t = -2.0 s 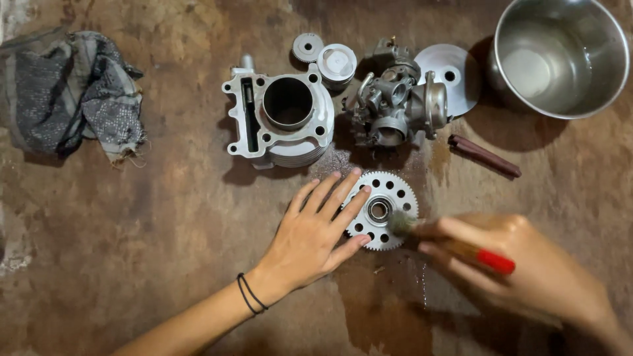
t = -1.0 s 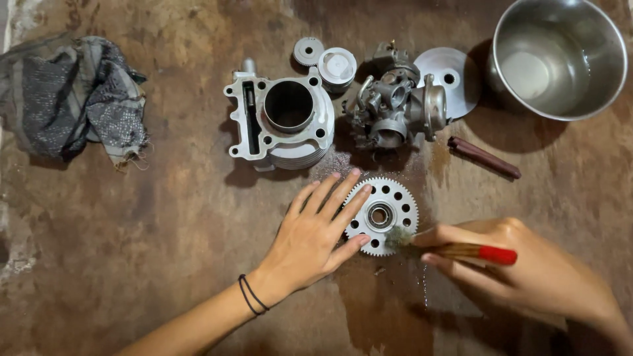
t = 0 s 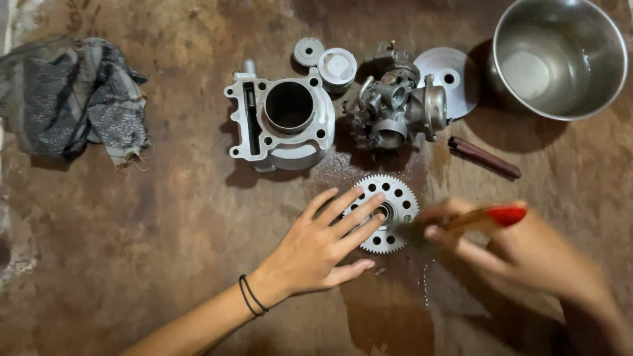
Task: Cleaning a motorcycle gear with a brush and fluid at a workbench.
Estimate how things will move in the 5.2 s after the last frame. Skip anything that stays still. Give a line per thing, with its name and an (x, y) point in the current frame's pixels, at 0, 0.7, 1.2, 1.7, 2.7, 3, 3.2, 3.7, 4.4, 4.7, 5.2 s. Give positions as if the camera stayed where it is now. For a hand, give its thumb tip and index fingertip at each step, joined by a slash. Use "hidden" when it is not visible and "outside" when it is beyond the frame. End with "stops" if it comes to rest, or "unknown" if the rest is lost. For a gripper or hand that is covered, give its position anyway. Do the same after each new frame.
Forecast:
wooden brush with red-tipped handle: (463, 222) (472, 213) (466, 221) (474, 217) (463, 221) (456, 243) (460, 233) (466, 221) (471, 215) (455, 244) (460, 234)
left hand: (372, 267)/(379, 214) (374, 258)/(377, 209) (372, 252)/(378, 206) stops
right hand: (438, 237)/(424, 221) (441, 229)/(436, 218) (435, 234)/(433, 229) (438, 230)/(434, 215) (436, 239)/(426, 225) (443, 248)/(434, 239) (437, 247)/(429, 234) (443, 242)/(435, 229) (446, 235)/(438, 223) (441, 258)/(426, 242) (438, 252)/(427, 233)

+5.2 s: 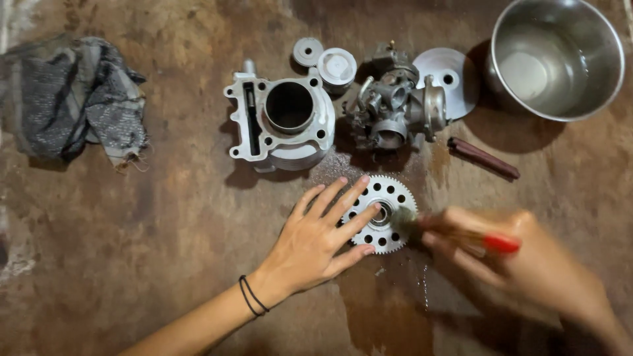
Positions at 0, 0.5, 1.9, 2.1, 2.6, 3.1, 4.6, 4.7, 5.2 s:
wooden brush with red-tipped handle: (459, 233) (450, 248) (466, 234) (454, 246) (467, 229) (464, 238) (457, 238) (465, 213) (458, 240)
right hand: (437, 251)/(426, 232) (437, 260)/(427, 251) (446, 246)/(430, 233) (437, 263)/(428, 250) (438, 240)/(426, 226) (441, 252)/(428, 243) (432, 251)/(417, 232) (432, 231)/(421, 209) (439, 247)/(423, 226)

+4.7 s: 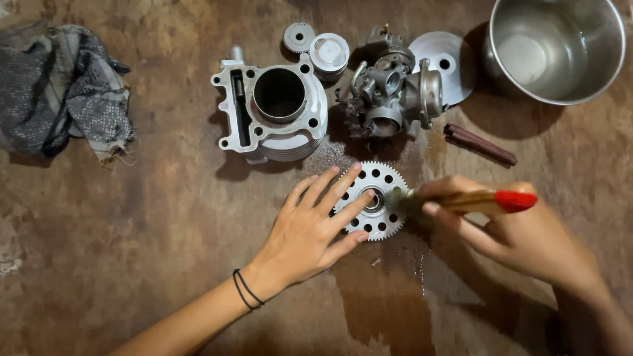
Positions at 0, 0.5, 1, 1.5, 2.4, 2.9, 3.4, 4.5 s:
wooden brush with red-tipped handle: (463, 202) (455, 229) (457, 218) (455, 229) (466, 197) (455, 235) (467, 196) (461, 220)
right hand: (429, 220)/(417, 198) (436, 237)/(420, 215) (433, 238)/(417, 222) (434, 240)/(415, 213) (435, 217)/(421, 199) (439, 247)/(422, 238) (436, 218)/(428, 200) (431, 236)/(427, 226)

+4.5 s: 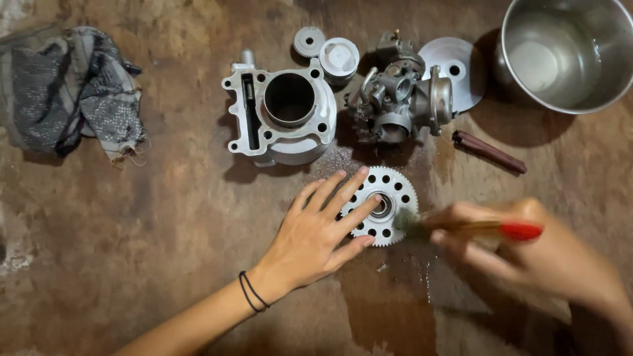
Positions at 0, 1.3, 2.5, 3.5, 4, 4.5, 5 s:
wooden brush with red-tipped handle: (471, 227) (477, 213) (475, 222) (480, 208) (461, 241) (479, 211) (459, 247)
right hand: (440, 244)/(435, 233) (447, 233)/(436, 221) (445, 236)/(436, 216) (451, 229)/(444, 212) (439, 251)/(428, 239) (450, 232)/(437, 214) (441, 260)/(427, 241)

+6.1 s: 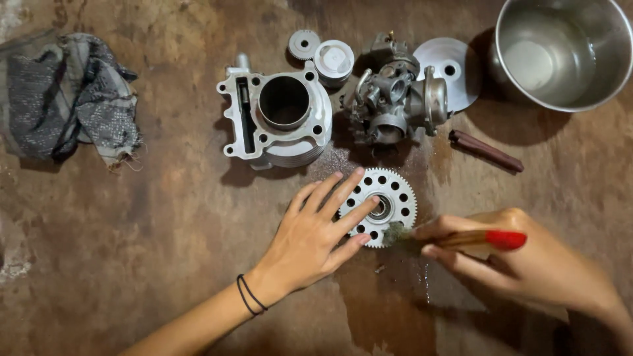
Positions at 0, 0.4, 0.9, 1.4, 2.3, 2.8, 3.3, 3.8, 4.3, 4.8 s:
wooden brush with red-tipped handle: (457, 238) (464, 219) (458, 232) (470, 210) (465, 228) (471, 209) (465, 226) (470, 221) (470, 212) (460, 230)
right hand: (434, 249)/(428, 239) (443, 234)/(433, 221) (435, 249)/(429, 236) (442, 228)/(437, 218) (439, 241)/(430, 228) (443, 230)/(434, 213) (437, 241)/(435, 232) (435, 239)/(427, 224) (438, 229)/(429, 217) (436, 244)/(430, 237)

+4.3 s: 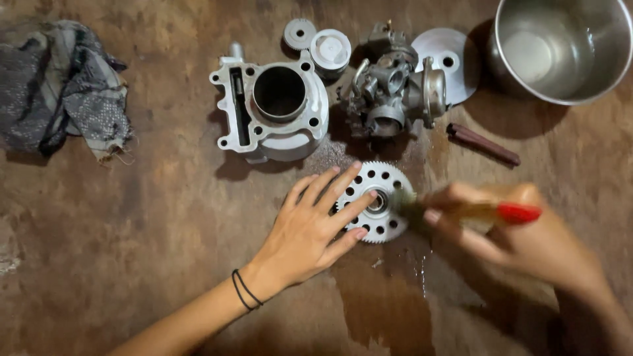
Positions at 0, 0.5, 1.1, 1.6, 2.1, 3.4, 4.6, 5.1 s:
wooden brush with red-tipped handle: (469, 210) (458, 227) (472, 207) (454, 231) (476, 196) (470, 216) (465, 226) (473, 212)
right hand: (436, 227)/(428, 215) (434, 242)/(428, 234) (441, 223)/(435, 212) (429, 247)/(422, 235) (437, 222)/(430, 208) (449, 231)/(433, 217) (439, 239)/(432, 225) (444, 229)/(437, 213)

